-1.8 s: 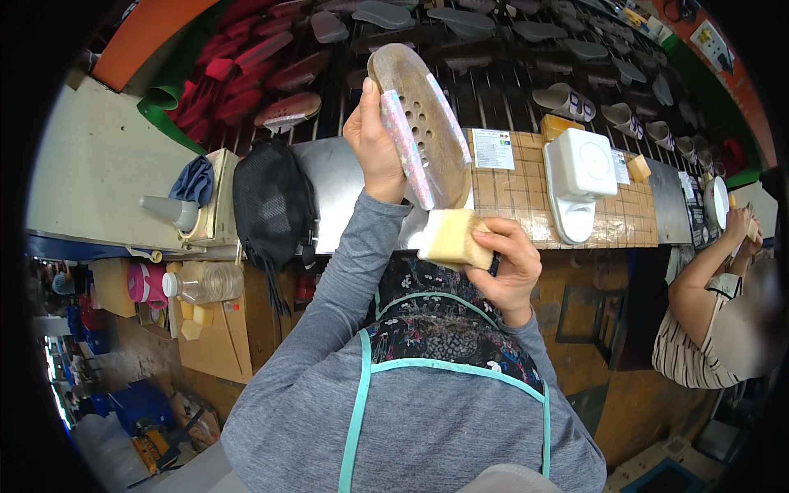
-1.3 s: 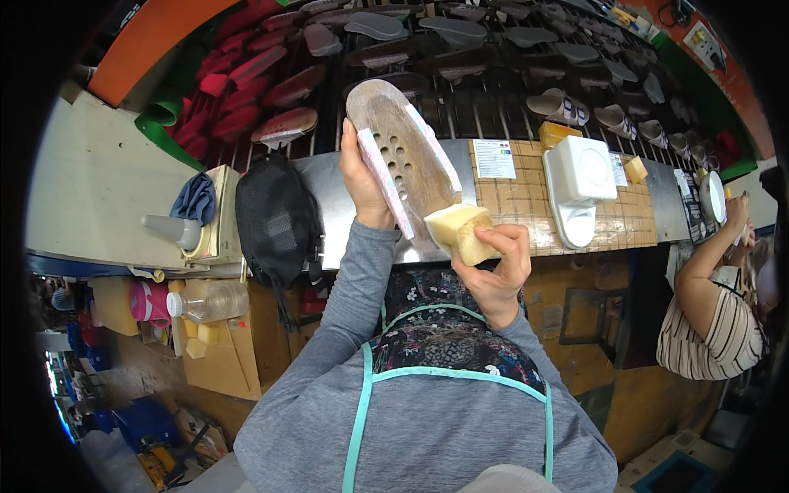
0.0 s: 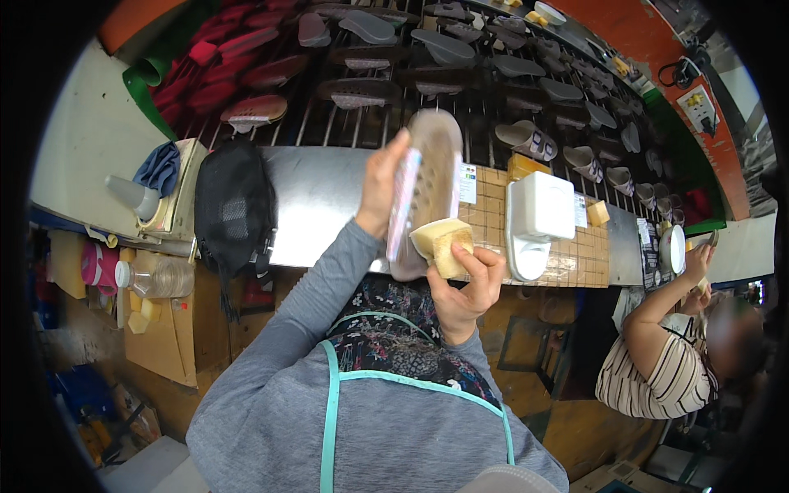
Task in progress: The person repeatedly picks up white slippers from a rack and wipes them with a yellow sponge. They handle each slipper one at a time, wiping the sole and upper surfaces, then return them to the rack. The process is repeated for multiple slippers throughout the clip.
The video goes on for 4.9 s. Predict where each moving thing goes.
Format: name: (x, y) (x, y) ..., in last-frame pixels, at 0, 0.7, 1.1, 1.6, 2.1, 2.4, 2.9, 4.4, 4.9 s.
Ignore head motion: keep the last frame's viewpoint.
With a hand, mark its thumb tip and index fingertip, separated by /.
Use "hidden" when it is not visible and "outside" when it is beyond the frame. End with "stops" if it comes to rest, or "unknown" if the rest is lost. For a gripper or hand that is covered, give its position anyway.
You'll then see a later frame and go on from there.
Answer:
yellow sponge: (444, 245) (462, 268) (512, 282) (529, 296) (531, 290) (529, 289) (447, 240) (427, 258) (430, 229)
white slipper with patterned straps: (424, 192) (437, 142) (428, 122) (411, 121) stops
white slipper with patterned straps: (526, 139) (526, 139) (526, 139) (538, 140) (538, 178) (470, 224) (437, 235) (457, 188) (437, 167)
left hand: (399, 136)/(418, 164) (404, 111)/(421, 119) (410, 131)/(400, 131) (521, 150)/(505, 131) (473, 193)/(456, 195) (443, 256)/(446, 233) (375, 215)/(421, 218) (387, 163)/(439, 163) (352, 163)/(403, 144)
right hand: (433, 266)/(455, 245) (454, 284)/(474, 268) (504, 293)/(524, 285) (520, 307)/(540, 296) (519, 300)/(539, 288) (520, 298)/(539, 286) (446, 270)/(459, 246) (430, 287)/(443, 260) (418, 263)/(449, 238)

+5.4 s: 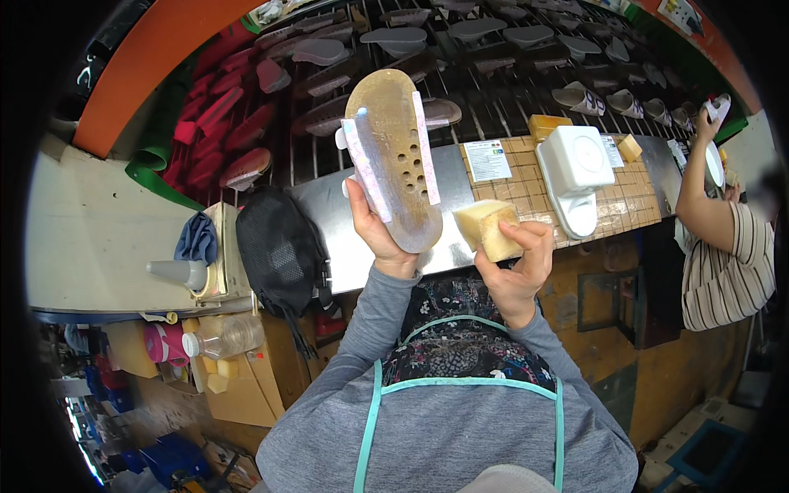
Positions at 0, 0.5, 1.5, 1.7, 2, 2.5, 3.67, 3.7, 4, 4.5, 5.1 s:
yellow sponge: (489, 229) (437, 229) (588, 244) (556, 237) (471, 279) (472, 217) (470, 233) (466, 234) (480, 247) (480, 243) (468, 240)
white slipper with patterned straps: (392, 160) (375, 151) (416, 185) (452, 202) (453, 228) (453, 246) (422, 169) (422, 169) (405, 182) (406, 183) (396, 175)
left hand: (345, 184)/(379, 151) (330, 172)/(353, 140) (368, 158)/(415, 139) (423, 150)/(478, 159) (423, 172)/(454, 173) (433, 183)/(454, 199) (356, 124)/(388, 123) (355, 126)/(388, 124) (356, 138)/(397, 130) (338, 151)/(373, 129) (333, 144)/(382, 120)
right hand: (477, 246)/(500, 219) (445, 257)/(448, 221) (589, 253)/(600, 235) (557, 265)/(579, 230) (494, 290)/(481, 263) (493, 240)/(480, 212) (483, 262)/(485, 231) (481, 265)/(479, 236) (488, 272)/(481, 243) (480, 267)/(493, 240) (468, 268)/(475, 241)

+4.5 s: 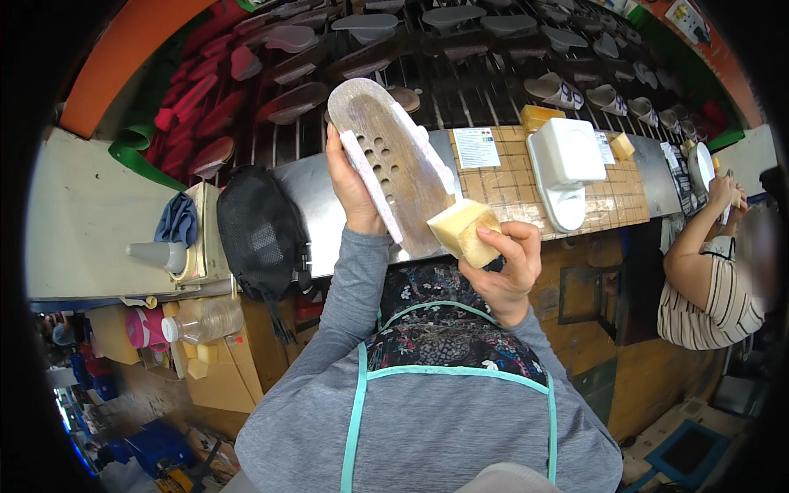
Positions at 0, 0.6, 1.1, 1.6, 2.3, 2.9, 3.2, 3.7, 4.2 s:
yellow sponge: (466, 232) (453, 227) (493, 175) (536, 242) (586, 253) (572, 242) (571, 232) (527, 210) (459, 202)
white slipper with patterned straps: (392, 166) (384, 158) (473, 202) (462, 99) (455, 80) stops
white slipper with patterned straps: (554, 91) (554, 91) (554, 91) (554, 91) (574, 88) (579, 106) (494, 174) (520, 198) (431, 222)
left hand: (323, 131)/(361, 110) (318, 124)/(371, 101) (435, 139)/(454, 165) (439, 79)/(443, 86) (546, 90)/(537, 90) (478, 111)/(486, 103) (460, 211)/(453, 210) (438, 180)/(484, 180) (387, 213)/(430, 199)
right hand: (464, 256)/(479, 229) (452, 257)/(461, 230) (485, 213)/(502, 177) (533, 260)/(550, 238) (579, 268)/(597, 254) (564, 256)/(580, 236) (565, 246)/(578, 226) (527, 242)/(554, 210) (470, 234)/(474, 206)

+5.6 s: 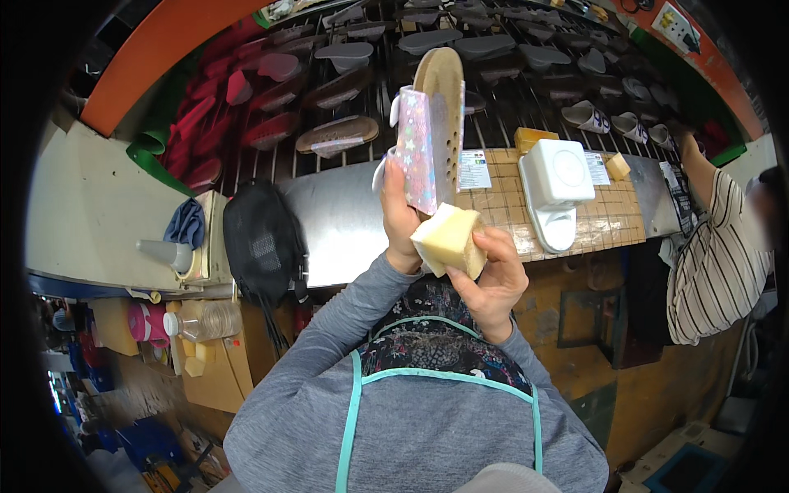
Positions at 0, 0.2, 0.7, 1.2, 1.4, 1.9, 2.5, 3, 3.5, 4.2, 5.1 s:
yellow sponge: (449, 242) (464, 246) (443, 231) (419, 212) (423, 244) (485, 254) (570, 252) (491, 268) (443, 225) (437, 251) (437, 236)
white slipper with patterned straps: (432, 138) (419, 149) (390, 153) (367, 152) (354, 152) (457, 177) (453, 172) (449, 218) (416, 248) (426, 213) (397, 170)
left hand: (381, 161)/(424, 141) (370, 176)/(415, 148) (338, 179)/(376, 151) (325, 175)/(356, 147) (319, 171)/(348, 143) (412, 158)/(453, 156) (340, 168)/(380, 142) (427, 154)/(465, 164) (406, 187)/(430, 200) (412, 150)/(432, 165) (344, 131)/(380, 127)
right hand: (447, 269)/(470, 236) (453, 268)/(479, 233) (434, 252)/(457, 229) (421, 247)/(425, 214) (420, 267)/(424, 234) (482, 273)/(489, 252) (566, 268)/(578, 248) (500, 291)/(512, 264) (458, 251)/(455, 221) (454, 273)/(444, 249) (452, 264)/(448, 237)

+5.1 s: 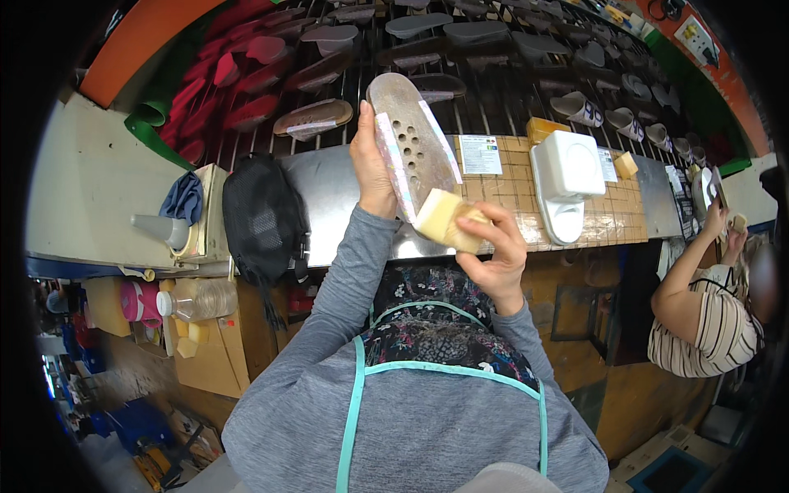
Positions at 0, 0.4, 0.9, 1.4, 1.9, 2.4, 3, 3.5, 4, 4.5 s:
yellow sponge: (450, 221) (450, 211) (454, 232) (459, 230) (473, 198) (475, 246) (555, 261) (568, 260) (578, 261) (575, 264)
white slipper with patterned straps: (432, 88) (432, 88) (432, 88) (432, 88) (432, 88) (432, 88) (432, 88) (412, 88) (373, 105) (373, 105)
white slipper with patterned straps: (413, 150) (425, 190) (397, 166) (391, 172) (443, 199) (439, 110) (475, 87) (466, 86) stops
white slipper with patterned straps: (577, 108) (577, 108) (577, 108) (577, 108) (577, 108) (577, 108) (577, 108) (577, 108) (577, 108) (569, 92)
left hand: (359, 106)/(396, 105) (390, 124)/(430, 129) (339, 128)/(392, 114) (335, 133)/(390, 119) (414, 138)/(446, 147) (396, 72)/(423, 76) (460, 93)/(452, 95) (405, 115)/(412, 61) (532, 101)/(517, 88) (549, 84)/(543, 86)
right hand: (462, 251)/(462, 222) (459, 242)/(453, 210) (448, 250)/(467, 228) (452, 251)/(473, 231) (463, 221)/(479, 200) (466, 266)/(482, 244) (545, 273)/(566, 262) (560, 273)/(580, 263) (568, 273)/(592, 267) (566, 280)/(584, 269)

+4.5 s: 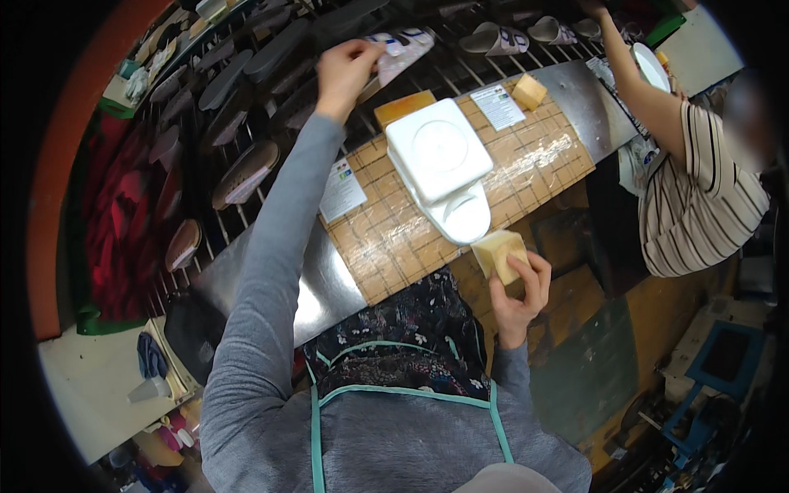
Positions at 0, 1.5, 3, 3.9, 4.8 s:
yellow sponge: (501, 255) (291, 316) (329, 317) (310, 306) (496, 242)
white slipper with patterned straps: (392, 57) (313, 316) (256, 236) (239, 258) (259, 276)
left hand: (381, 54)/(378, 58) (264, 325)/(296, 290) (228, 281)/(264, 221) (215, 286)/(232, 246) (201, 341)/(198, 287)
right hand: (498, 275)/(511, 259) (319, 330)/(293, 324) (344, 336)/(340, 312) (327, 326)/(315, 315) (488, 256)/(503, 234)

